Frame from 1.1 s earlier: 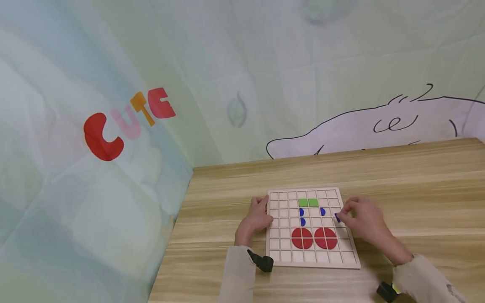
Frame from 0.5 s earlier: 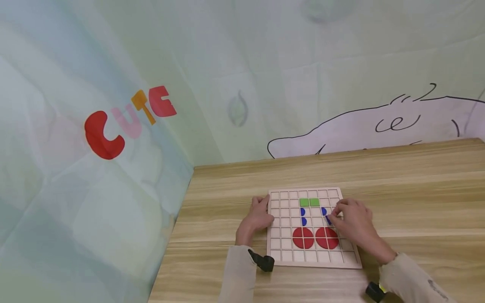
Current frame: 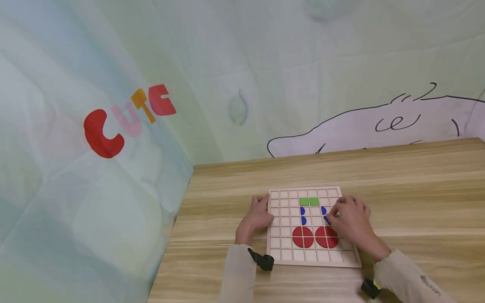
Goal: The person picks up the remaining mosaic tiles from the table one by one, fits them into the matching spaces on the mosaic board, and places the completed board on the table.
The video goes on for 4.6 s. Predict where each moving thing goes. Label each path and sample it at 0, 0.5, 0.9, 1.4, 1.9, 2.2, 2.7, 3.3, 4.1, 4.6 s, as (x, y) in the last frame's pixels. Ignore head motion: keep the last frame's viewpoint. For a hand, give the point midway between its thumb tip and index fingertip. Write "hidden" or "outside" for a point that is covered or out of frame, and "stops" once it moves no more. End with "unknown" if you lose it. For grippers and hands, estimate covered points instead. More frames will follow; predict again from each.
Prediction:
green square tile: hidden hidden hidden hidden hidden (364, 214) (366, 213) (365, 214) (355, 205) (341, 198)
right hand: (320, 216) (322, 220) (320, 221) (320, 220) (332, 212) (343, 213) (352, 214) (352, 214) (344, 205) (329, 198)

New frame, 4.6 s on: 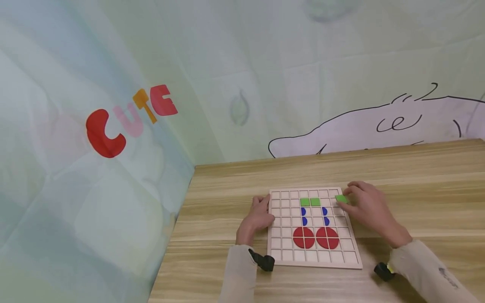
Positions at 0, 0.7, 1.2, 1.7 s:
green square tile: (342, 199) (327, 200) stops
right hand: (330, 199) (317, 200) (315, 200) (320, 198)

